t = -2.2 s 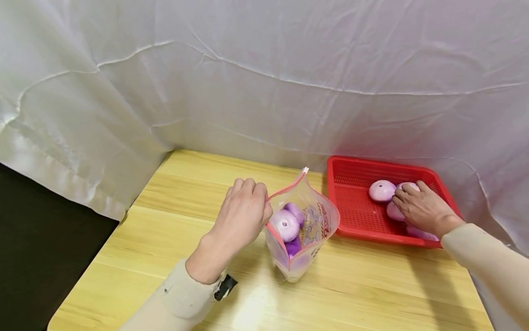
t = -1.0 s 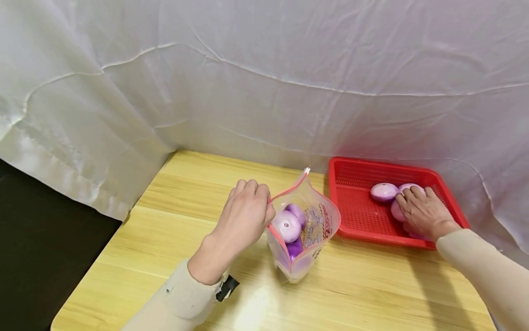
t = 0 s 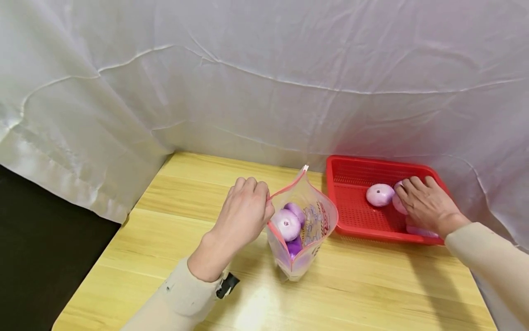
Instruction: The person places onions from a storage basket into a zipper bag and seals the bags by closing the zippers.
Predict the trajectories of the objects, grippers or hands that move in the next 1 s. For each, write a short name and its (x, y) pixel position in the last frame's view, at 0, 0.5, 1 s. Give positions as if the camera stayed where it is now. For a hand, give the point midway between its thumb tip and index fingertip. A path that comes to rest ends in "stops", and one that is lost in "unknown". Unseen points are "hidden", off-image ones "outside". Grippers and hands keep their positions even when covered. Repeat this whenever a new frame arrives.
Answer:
right hand: (405, 205) (401, 201) (396, 196)

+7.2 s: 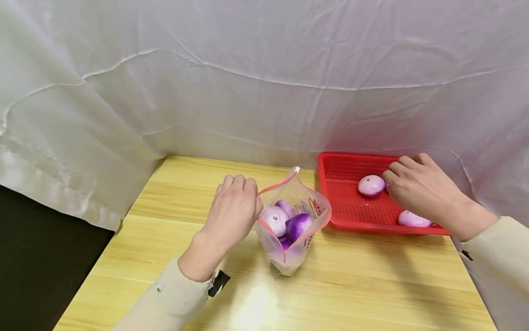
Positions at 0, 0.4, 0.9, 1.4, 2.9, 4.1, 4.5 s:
purple onion: (414, 219) (414, 219) (414, 219) (414, 219) (411, 204) (397, 191) (384, 192)
right hand: (398, 185) (413, 194) (418, 208) (415, 210) (416, 201) (398, 194) (385, 190)

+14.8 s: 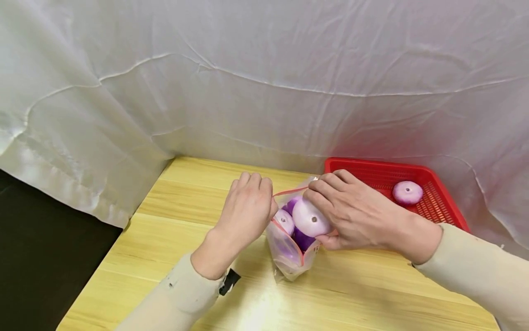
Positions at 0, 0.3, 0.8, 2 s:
clear zipper bag with pink rim: (293, 239) (293, 238) (293, 234) (304, 235)
purple onion: (312, 216) (304, 230) (289, 240) (289, 240)
left hand: (266, 198) (266, 198) (254, 198) (269, 200)
right hand: (315, 215) (310, 222) (330, 205) (343, 204)

